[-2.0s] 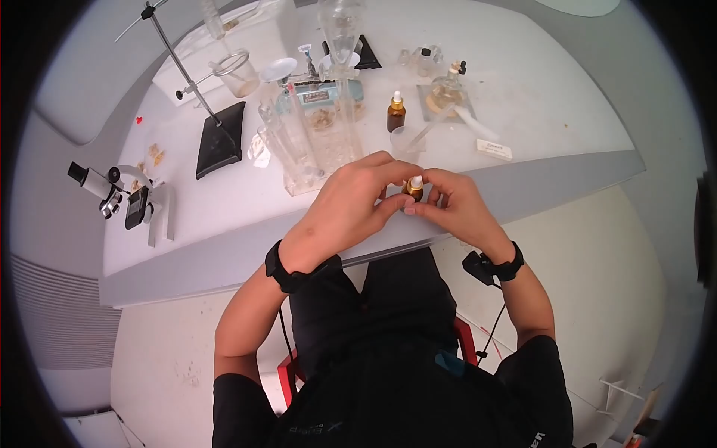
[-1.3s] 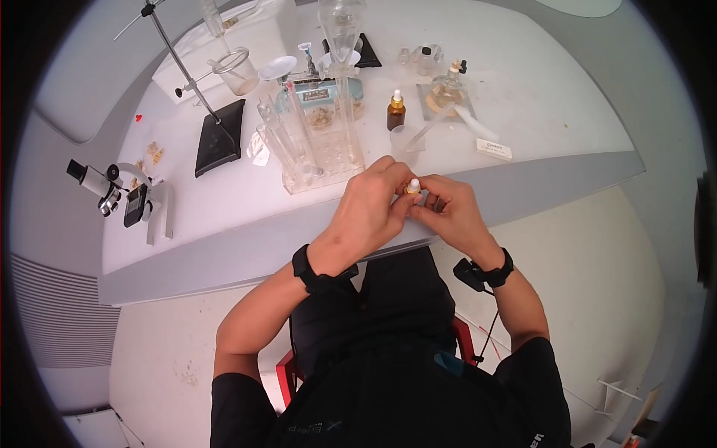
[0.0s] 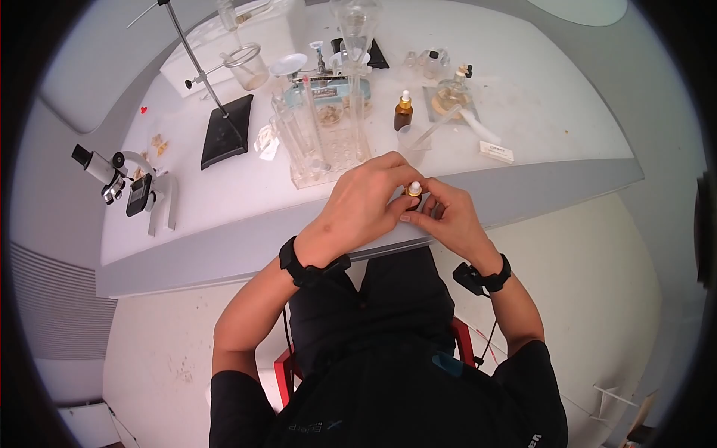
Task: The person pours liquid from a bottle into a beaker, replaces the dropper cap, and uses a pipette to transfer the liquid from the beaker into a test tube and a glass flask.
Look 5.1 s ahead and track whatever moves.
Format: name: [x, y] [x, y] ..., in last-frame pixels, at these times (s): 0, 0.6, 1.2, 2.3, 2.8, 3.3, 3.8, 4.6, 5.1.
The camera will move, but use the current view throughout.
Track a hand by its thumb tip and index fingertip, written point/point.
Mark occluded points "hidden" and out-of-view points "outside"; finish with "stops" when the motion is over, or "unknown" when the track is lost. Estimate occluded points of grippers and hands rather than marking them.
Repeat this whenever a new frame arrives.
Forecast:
amber glass bottle: [412, 202] [412, 203] [419, 200] [445, 147] [448, 144] [450, 142] [449, 138] [447, 124] [449, 123]
white and gold dropper cap: [414, 189] [412, 189] [413, 185] [385, 118] [384, 127] [383, 130] [380, 129] stops
left hand: [416, 204]/[415, 184] [412, 203]/[410, 184] [415, 200]/[415, 180] [394, 126]/[389, 113] [389, 135]/[389, 115] [384, 139]/[386, 119] [381, 139]/[377, 124] stops
right hand: [409, 217]/[412, 192] [410, 217]/[413, 195] [416, 213]/[417, 187] [445, 162]/[443, 136] [452, 157]/[448, 133] [454, 157]/[453, 134] [456, 148]/[463, 132] [449, 135]/[459, 115] [450, 138]/[457, 117]

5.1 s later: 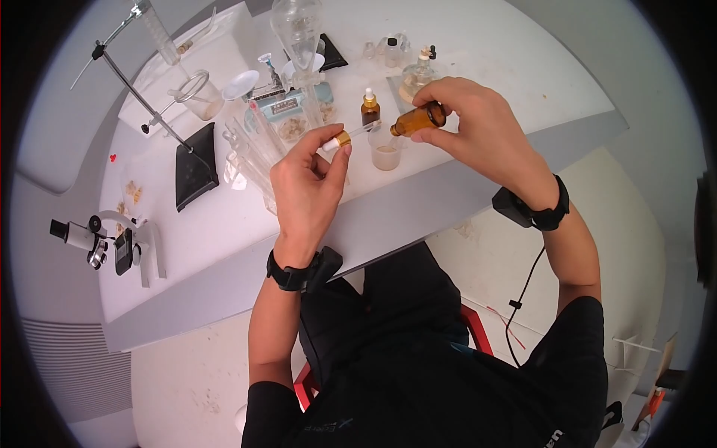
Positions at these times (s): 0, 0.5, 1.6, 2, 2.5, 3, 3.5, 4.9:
amber glass bottle: [420, 119] [429, 128] [430, 144] [432, 144] [428, 160] [424, 166] stops
white and gold dropper cap: [342, 139] [342, 138] [356, 141] [350, 151] [353, 168] [357, 170] [358, 166] [385, 151]
left hand: [346, 151]/[338, 134] [346, 149]/[339, 134] [362, 152]/[354, 135] [353, 162]/[351, 144] [355, 179]/[355, 160] [356, 183]/[357, 165] [358, 179]/[363, 158] [374, 158]/[373, 139]
right hand: [424, 136]/[428, 110] [431, 136]/[442, 118] [431, 159]/[434, 136] [434, 159]/[434, 132] [430, 177]/[431, 147] [426, 183]/[425, 153] stops

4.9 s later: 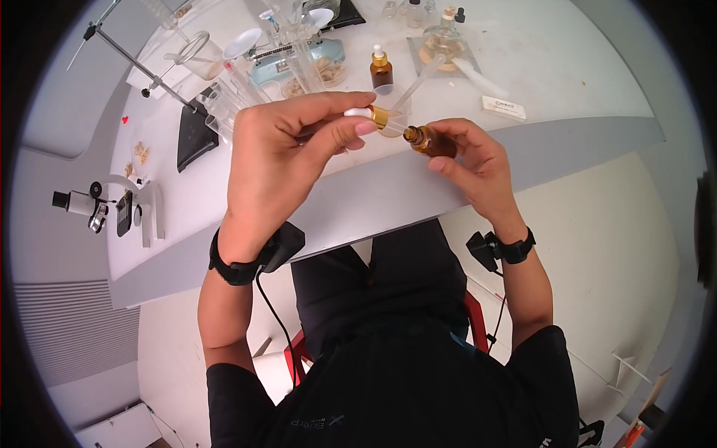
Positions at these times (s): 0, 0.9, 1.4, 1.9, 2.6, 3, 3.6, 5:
amber glass bottle: [432, 142] [435, 140] [436, 137] [437, 100] [418, 88] [408, 83] [432, 129] [416, 151]
white and gold dropper cap: [376, 115] [370, 115] [352, 113] [283, 107] [270, 124] [274, 127] [312, 118] [369, 145]
left hand: [361, 124]/[364, 101] [352, 120]/[355, 101] [337, 117]/[343, 97] [253, 105]/[283, 101] [246, 124]/[270, 122] [251, 130]/[272, 123] [291, 121]/[302, 105] [362, 164]/[359, 142]
right hand: [432, 163]/[431, 127] [434, 162]/[433, 127] [436, 159]/[435, 124] [441, 118]/[443, 87] [419, 100]/[418, 65] [409, 95]/[399, 55] [436, 153]/[450, 125] [417, 175]/[421, 134]

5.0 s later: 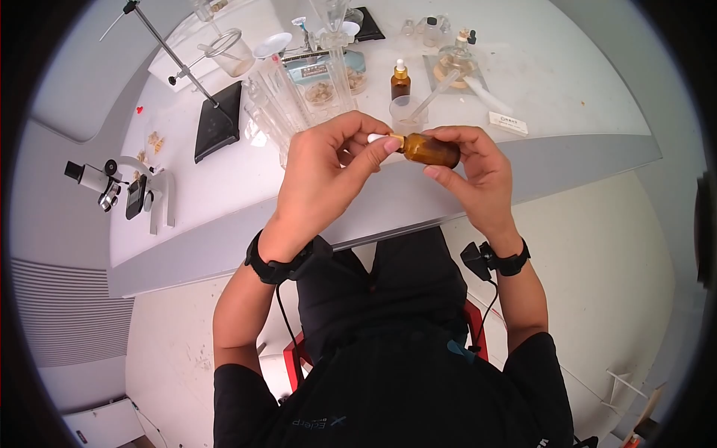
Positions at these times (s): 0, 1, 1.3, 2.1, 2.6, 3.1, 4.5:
amber glass bottle: [431, 150] [432, 157] [426, 165] [430, 34] [417, 61] [411, 69] [411, 69]
white and gold dropper cap: [391, 142] [393, 148] [394, 156] [443, 16] [416, 49] stops
amber glass bottle: [400, 85] [400, 85] [400, 85] [400, 85] [400, 85] [400, 85] [379, 110]
white and gold dropper cap: [400, 66] [400, 66] [400, 66] [400, 66] [400, 66] [400, 66] [405, 80]
left hand: [385, 157]/[383, 139] [397, 159]/[391, 145] [399, 167]/[397, 153] [385, 183]/[400, 182] [384, 198]/[402, 205] [385, 204]/[400, 211] [377, 129]/[361, 91]
right hand: [432, 170]/[437, 135] [431, 175]/[438, 141] [427, 186]/[427, 150] [430, 44]/[427, 31] [412, 78]/[412, 64] [435, 41]/[436, 38] [416, 68]/[406, 63]

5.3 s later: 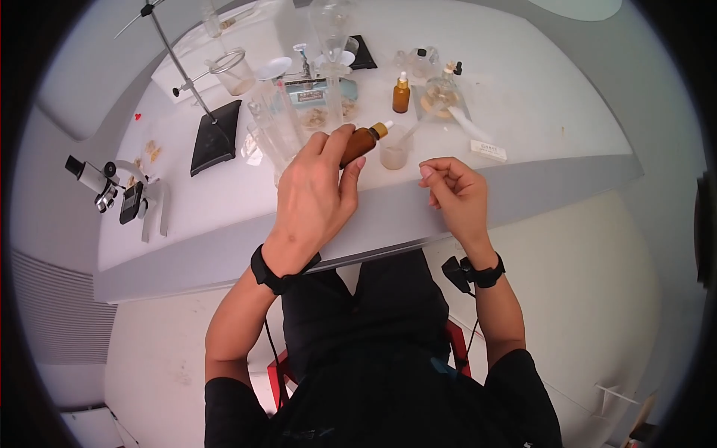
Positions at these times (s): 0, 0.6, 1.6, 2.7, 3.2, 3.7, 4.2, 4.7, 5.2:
amber glass bottle: [357, 144] [360, 140] [352, 176] [364, 196] [377, 214] [382, 210] [380, 196] [379, 176] [379, 134]
white and gold dropper cap: [381, 129] [385, 137] [385, 156] [388, 178] [398, 188] [393, 187] [398, 174] [401, 150] [400, 100]
left hand: [354, 164]/[351, 132] [374, 154]/[382, 132] [378, 185]/[373, 154] [375, 209]/[369, 177] [374, 234]/[365, 200] [372, 236]/[368, 204] [368, 223]/[368, 191] [373, 197]/[375, 167] [382, 138]/[383, 109]
right hand: [427, 171]/[423, 169] [429, 178]/[425, 178] [421, 153]/[411, 146] [397, 180]/[397, 166] [385, 199]/[389, 190] [380, 204]/[373, 189] [387, 190]/[376, 172] [392, 164]/[383, 143] [405, 103]/[395, 88]

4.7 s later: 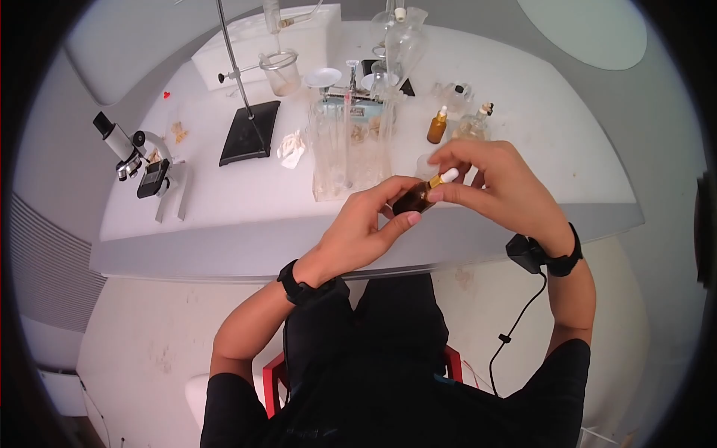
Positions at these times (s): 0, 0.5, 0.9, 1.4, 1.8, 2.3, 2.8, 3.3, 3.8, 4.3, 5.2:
amber glass bottle: [413, 199] [431, 153] [425, 150] [417, 160] [414, 167] [415, 164] [414, 166] [416, 163] [419, 160] [423, 160] [437, 161]
white and gold dropper cap: [441, 179] [457, 127] [470, 116] [474, 114] [464, 124] [462, 126] [458, 132] [454, 134] [454, 137] stops
left hand: [421, 217]/[424, 190] [435, 167]/[436, 140] [422, 157]/[427, 143] [417, 168]/[415, 150] [415, 176]/[410, 159] [415, 174]/[413, 154] [412, 175]/[414, 153] [415, 176]/[414, 150] [418, 173]/[417, 146] [421, 173]/[421, 144] [427, 170]/[442, 140]
right hand: [445, 190]/[440, 171] [459, 140]/[453, 125] [472, 124]/[465, 104] [475, 119]/[474, 100] [463, 128]/[463, 116] [462, 130]/[460, 117] [461, 130]/[456, 125] [457, 133]/[454, 129] [457, 137]/[455, 135] stops

